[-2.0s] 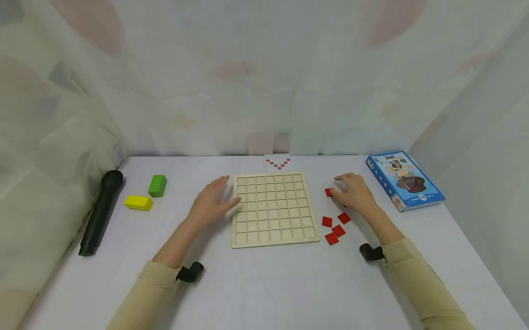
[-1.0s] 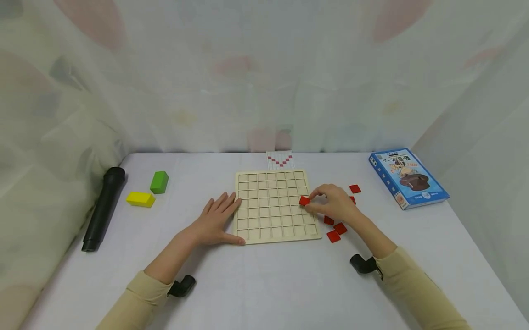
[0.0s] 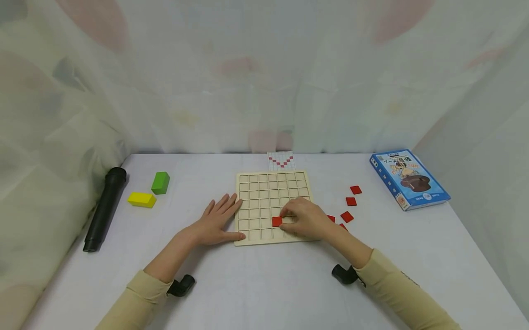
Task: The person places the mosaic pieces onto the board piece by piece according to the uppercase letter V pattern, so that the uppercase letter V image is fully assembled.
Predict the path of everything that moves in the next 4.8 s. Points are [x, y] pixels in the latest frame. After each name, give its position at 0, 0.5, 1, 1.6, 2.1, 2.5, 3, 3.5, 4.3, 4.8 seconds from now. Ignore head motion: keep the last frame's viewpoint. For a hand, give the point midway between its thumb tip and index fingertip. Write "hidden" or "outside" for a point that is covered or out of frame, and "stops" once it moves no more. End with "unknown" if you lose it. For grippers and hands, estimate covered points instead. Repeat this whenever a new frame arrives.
red square mosaic tile: [331, 218] [331, 218] [331, 218] [329, 219] [317, 214] [292, 214] [269, 215] [264, 213] stops
right hand: [275, 224] [288, 219] [333, 217] [327, 222] [315, 217] [288, 217] [266, 217] [260, 216] [284, 209] [331, 202]

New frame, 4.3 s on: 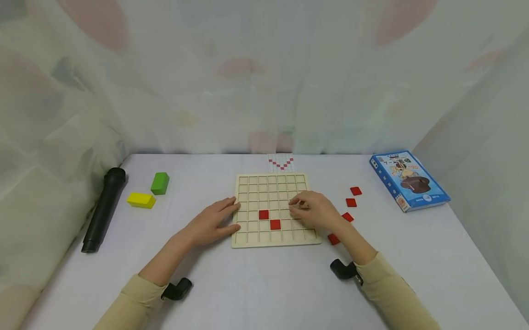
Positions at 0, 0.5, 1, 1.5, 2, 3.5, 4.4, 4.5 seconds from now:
red square mosaic tile: [351, 203] [351, 203] [351, 202] [348, 201] [326, 200] [254, 205] stops
right hand: [284, 210] [331, 203] [347, 204] [343, 203] [320, 202] [247, 206] [265, 198] [278, 195]

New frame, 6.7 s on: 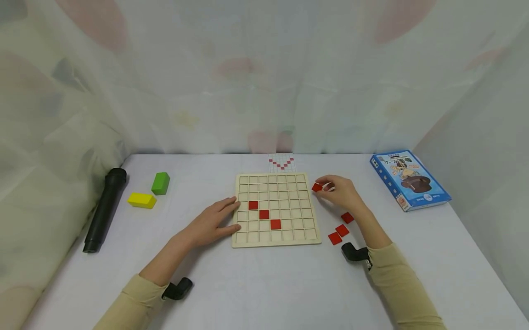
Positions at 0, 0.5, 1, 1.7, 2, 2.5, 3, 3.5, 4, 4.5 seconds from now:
red square mosaic tile: [317, 187] [287, 191] [264, 195] [245, 196] stops
red square mosaic tile: [347, 218] [347, 218] [347, 218] [347, 218] [347, 218] [347, 218] [347, 218] [347, 218] [346, 216] [333, 212]
right hand: [311, 188] [281, 192] [257, 197] [237, 197] [236, 197] [256, 196] [298, 196] [336, 210] [341, 217] [327, 213]

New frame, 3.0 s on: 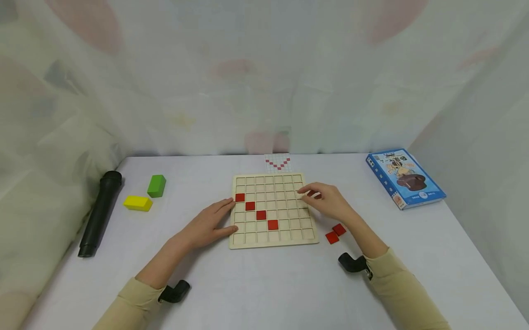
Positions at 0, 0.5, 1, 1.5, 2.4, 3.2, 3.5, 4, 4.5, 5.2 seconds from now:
red square mosaic tile: [344, 217] [344, 217] [342, 215] [330, 212] [287, 213] [283, 213] stops
right hand: [295, 196] [333, 209] [338, 216] [324, 212] [281, 214] [278, 214] [290, 213] [320, 219] [334, 229] [332, 225]

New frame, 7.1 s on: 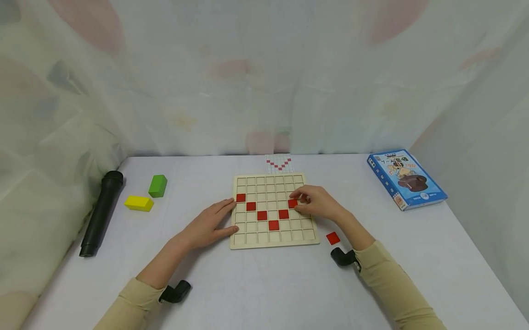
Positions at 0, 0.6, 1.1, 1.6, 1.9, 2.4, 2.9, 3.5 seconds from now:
red square mosaic tile: [333, 238] [333, 238] [333, 238] [333, 238] [331, 235] [324, 221] [314, 207] hidden
right hand: [287, 204] [304, 215] [325, 232] [327, 238] [326, 237] [319, 222] [308, 209] unknown

